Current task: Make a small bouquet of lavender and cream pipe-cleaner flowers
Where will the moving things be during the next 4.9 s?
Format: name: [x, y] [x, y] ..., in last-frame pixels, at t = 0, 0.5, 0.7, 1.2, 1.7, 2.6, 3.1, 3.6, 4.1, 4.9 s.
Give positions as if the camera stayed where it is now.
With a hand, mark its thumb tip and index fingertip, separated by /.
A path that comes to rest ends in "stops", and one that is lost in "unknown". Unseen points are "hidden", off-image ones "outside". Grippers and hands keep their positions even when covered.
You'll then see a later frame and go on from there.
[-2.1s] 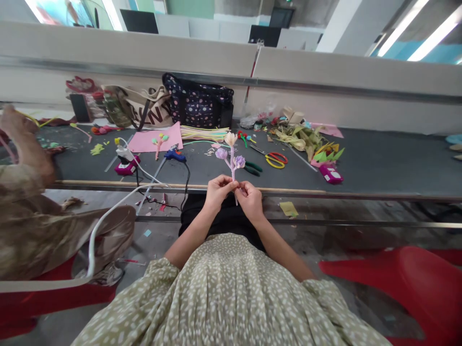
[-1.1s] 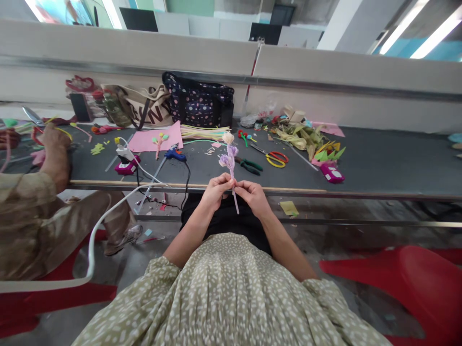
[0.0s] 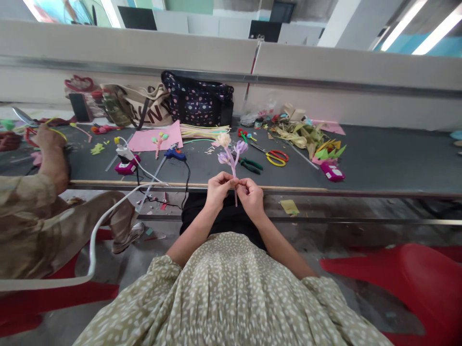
lavender and cream pipe-cleaner bouquet: [233, 163] [233, 164] [234, 163] [235, 162] [234, 163] [236, 163] [234, 161] [222, 140] [217, 145] [215, 152]
left hand: [239, 180]/[234, 182] [237, 180]/[234, 181] [238, 180]/[235, 181] [238, 180]/[235, 181] [238, 181]/[234, 184] [238, 181]/[237, 181] [237, 180]/[235, 181] [225, 154]/[224, 155] [222, 156]/[221, 156] [222, 162]/[220, 161]
right hand: [237, 185]/[237, 187] [237, 185]/[237, 188] [237, 186]/[237, 188] [238, 186]/[237, 189] [236, 186]/[237, 190] [237, 184]/[238, 187] [236, 184]/[236, 185] [233, 166]/[232, 166] [224, 162]/[225, 160] [223, 166]/[222, 164]

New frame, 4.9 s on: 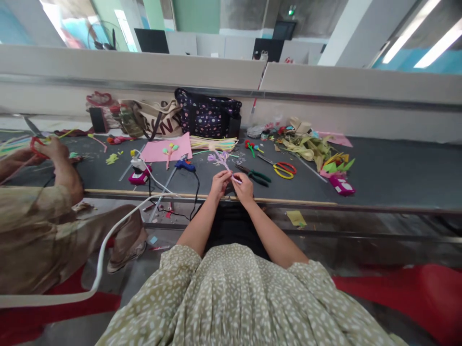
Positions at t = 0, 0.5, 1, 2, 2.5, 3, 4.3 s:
lavender and cream pipe-cleaner bouquet: [225, 164] [227, 171] [228, 175] [233, 175] stops
left hand: [232, 174]/[231, 173] [240, 179]/[238, 180] [244, 182]/[242, 185] [246, 186]/[243, 188] [249, 186]/[245, 187] [249, 186]/[245, 187] [245, 189]/[243, 190]
right hand: [233, 178]/[232, 177] [242, 183]/[241, 182] [247, 186]/[246, 186] [247, 189]/[248, 192] [247, 196]/[245, 195] stops

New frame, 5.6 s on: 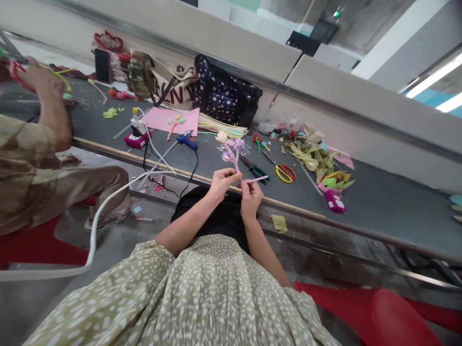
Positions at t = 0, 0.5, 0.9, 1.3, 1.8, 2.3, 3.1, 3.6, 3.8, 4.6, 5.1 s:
left hand: [244, 174]/[240, 177] [244, 175]/[240, 177] [245, 177]/[241, 178] [243, 178]/[239, 178] [246, 176]/[242, 177] [247, 176]/[242, 181] [248, 176]/[243, 178] [249, 176]/[244, 179] [249, 175]/[244, 179] [248, 174]/[244, 177] [239, 166]/[237, 169]

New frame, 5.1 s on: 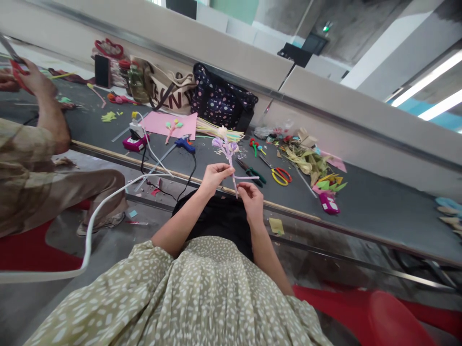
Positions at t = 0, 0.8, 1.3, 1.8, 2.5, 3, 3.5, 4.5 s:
lavender and cream pipe-cleaner bouquet: [230, 159] [237, 164] [240, 164] [235, 164] stops
left hand: [236, 169]/[234, 172] [244, 177]/[240, 181] stops

